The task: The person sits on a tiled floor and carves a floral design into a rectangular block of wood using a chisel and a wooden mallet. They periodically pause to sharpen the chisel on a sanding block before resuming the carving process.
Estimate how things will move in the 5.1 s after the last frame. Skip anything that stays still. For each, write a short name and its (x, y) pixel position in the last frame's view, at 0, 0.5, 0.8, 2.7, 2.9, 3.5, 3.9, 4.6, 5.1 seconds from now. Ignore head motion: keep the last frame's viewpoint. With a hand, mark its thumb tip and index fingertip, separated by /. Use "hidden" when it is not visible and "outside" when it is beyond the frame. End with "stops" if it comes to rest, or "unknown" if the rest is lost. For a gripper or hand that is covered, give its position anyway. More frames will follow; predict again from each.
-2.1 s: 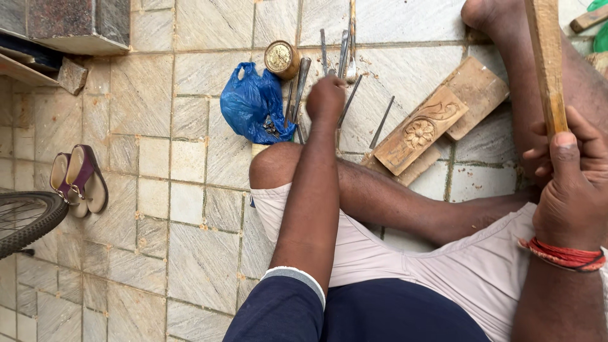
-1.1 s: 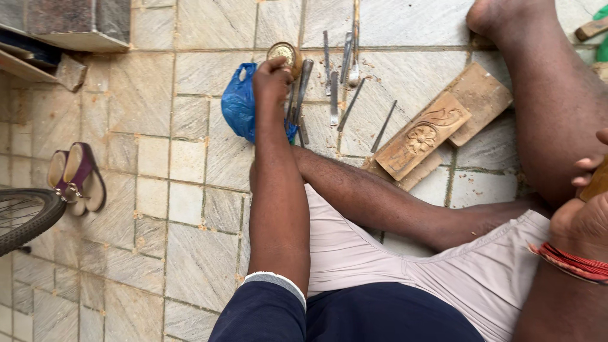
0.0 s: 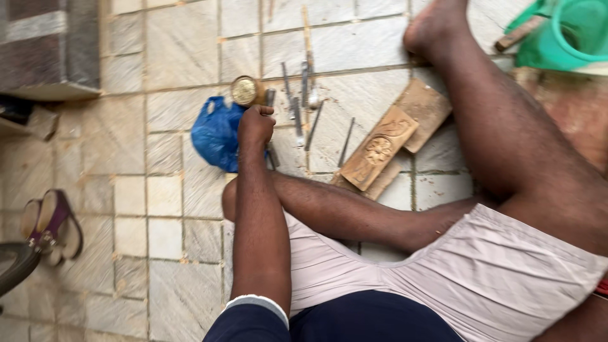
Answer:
blue can with cream lid: hidden hidden hidden (246, 197) (246, 197) (208, 210) (195, 242) stops
left hand: (274, 121)/(271, 113) (272, 107)/(273, 98) (277, 112)/(287, 98) (295, 201)/(284, 189) (281, 208)/(271, 195) (235, 213)/(197, 209) (260, 199)/(255, 191) (289, 193)/(287, 187) (278, 202)/(274, 194)
right hand: (507, 37)/(498, 43) outside outside (387, 14)/(404, 9) (390, 9)/(410, 4) outside outside outside outside

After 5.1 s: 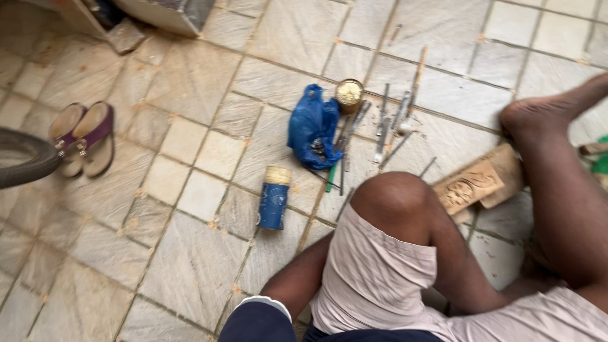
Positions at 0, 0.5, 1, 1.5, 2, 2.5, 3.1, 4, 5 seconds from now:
carved floral wood block: (466, 188) (466, 188) (466, 188) (466, 188) (466, 179) (450, 192) (445, 198) (431, 177) (420, 199)
dark narrow chisel: hidden hidden hidden hidden hidden (527, 138) (527, 138) (527, 138) (402, 168)
left hand: (335, 192)/(334, 184) (363, 183)/(363, 173) (326, 148)/(326, 134) (438, 230)/(423, 167) (441, 236)/(433, 179) (414, 213)/(422, 169) (404, 228)/(432, 178) (418, 183)/(413, 167) (420, 180)/(417, 175)
right hand: (578, 45)/(587, 58) outside outside/(602, 95) (597, 75)/(569, 101) (547, 83)/(536, 92) outside (598, 306)/outside (542, 159)/(544, 158) outside

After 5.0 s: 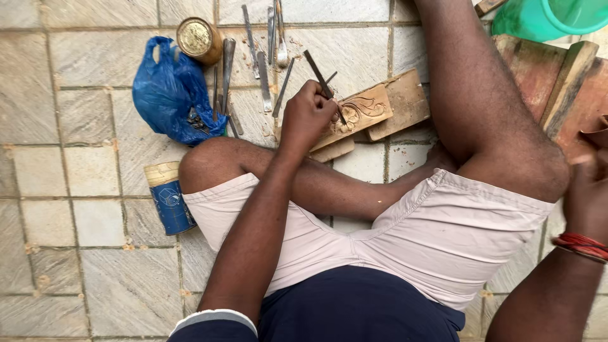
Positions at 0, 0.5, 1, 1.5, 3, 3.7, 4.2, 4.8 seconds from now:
wooden mallet stick: (567, 87) (581, 117) (607, 119) (587, 113) (577, 110) (595, 64) (397, 28) (380, 35)
dark narrow chisel: (324, 85) (334, 89) (333, 84) (332, 89) (329, 74) (332, 79) (339, 77) (343, 74)
left hand: (333, 101)/(329, 95) (341, 104)/(335, 96) (342, 106)/(333, 91) (344, 104)/(336, 94) (352, 79)/(343, 79) (343, 91)/(336, 82) stops
right hand: (584, 155)/(587, 152) (563, 173)/(556, 175) outside/(596, 192) (566, 173)/(600, 162) outside (595, 105)/(561, 114) (433, 78)/(426, 42) (420, 70)/(420, 48)

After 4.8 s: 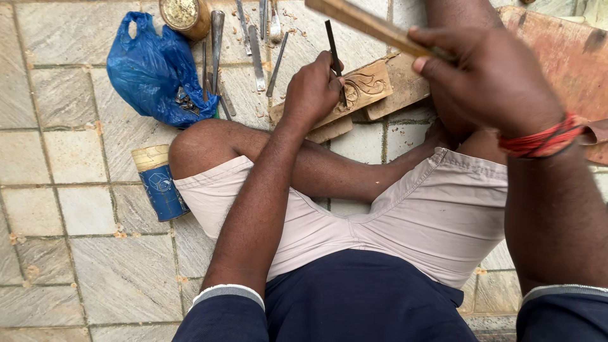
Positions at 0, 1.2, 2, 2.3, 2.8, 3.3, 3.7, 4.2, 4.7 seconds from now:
wooden mallet stick: (380, 28) (403, 32) (399, 47) (393, 43) (443, 57) (451, 64) (448, 66) (410, 62) (431, 65)
dark narrow chisel: (336, 61) (343, 62) (351, 70) (347, 77) (321, 58) (345, 51) (355, 50) (360, 68) (341, 73)
left hand: (339, 80)/(334, 70) (344, 80)/(338, 68) (348, 90)/(344, 78) (344, 91)/(342, 76) (330, 78)/(328, 71) (345, 72)/(346, 61) (349, 78)/(350, 69) (351, 83)/(354, 75) (340, 91)/(333, 84)
right hand: (422, 68)/(422, 42) (420, 68)/(420, 30) (404, 99)/(418, 52) (406, 113)/(419, 73) (436, 106)/(456, 65) (451, 101)/(459, 69) (447, 103)/(457, 73) (412, 112)/(430, 82) (430, 109)/(450, 70)

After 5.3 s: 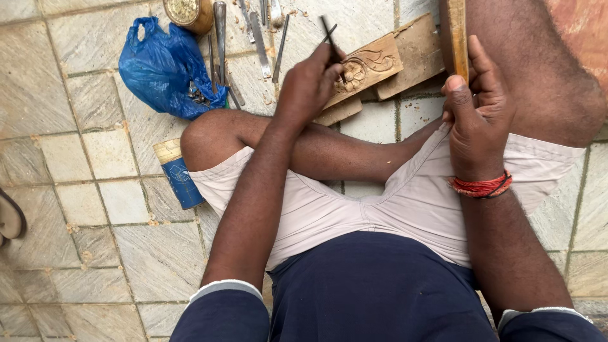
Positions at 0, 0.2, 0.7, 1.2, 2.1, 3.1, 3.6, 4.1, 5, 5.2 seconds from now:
wooden mallet stick: (456, 43) (452, 43) (449, 51) (457, 53) (269, 194) (300, 140) (288, 147) (289, 152) (284, 163) (287, 140)
dark narrow chisel: (333, 48) (347, 43) (353, 42) (319, 85) (322, 115) (327, 112) (322, 115) (323, 115) stops
left hand: (339, 63)/(339, 55) (348, 64)/(350, 58) (351, 64)/(353, 57) (325, 80)/(327, 79) (328, 105)/(332, 96) (334, 104)/(336, 94) (324, 104)/(326, 92) (325, 106)/(328, 93) (330, 103)/(333, 90) (330, 102)/(333, 85)
right hand: (452, 79)/(468, 44) (449, 81)/(465, 46) (447, 81)/(459, 49) (445, 85)/(466, 50) (334, 224)/(320, 198) (346, 181)/(332, 160) (346, 191)/(339, 167) (344, 194)/(336, 171) (341, 194)/(329, 179) (343, 187)/(335, 164)

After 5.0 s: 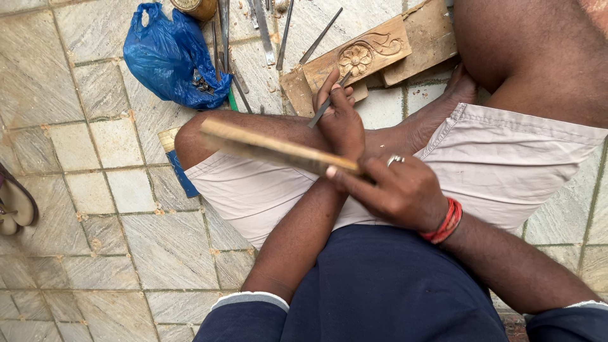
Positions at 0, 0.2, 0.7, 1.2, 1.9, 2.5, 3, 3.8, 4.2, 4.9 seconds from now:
wooden mallet stick: (283, 150) (287, 127) (302, 123) (284, 144) (285, 140) (271, 154) (283, 114) (422, 55) (450, 18) (439, 57)
dark narrow chisel: (330, 99) (331, 98) (332, 98) (332, 98) (330, 100) (328, 100) (333, 93) (252, 10) (245, 25) hidden
wide flat steel chisel: (264, 32) (264, 32) (264, 32) (264, 32) (264, 32) (264, 32) (264, 32) (264, 32) (264, 32) (266, 14)
left hand: (334, 87)/(338, 73) (334, 86)/(338, 68) (335, 87)/(335, 68) (334, 87)/(333, 67) (334, 88)/(336, 69) (331, 87)/(334, 66) (336, 83)/(338, 66) (248, 22)/(236, 4) (251, 51)/(243, 47) (276, 22)/(256, 7)
right hand: (343, 182)/(329, 166) (344, 175)/(336, 151) (344, 168)/(339, 142) (341, 179)/(333, 160) (344, 182)/(340, 157) (339, 194)/(341, 153) (341, 168)/(345, 132) (425, 123)/(435, 98) (445, 94)/(444, 73) (433, 105)/(446, 73)

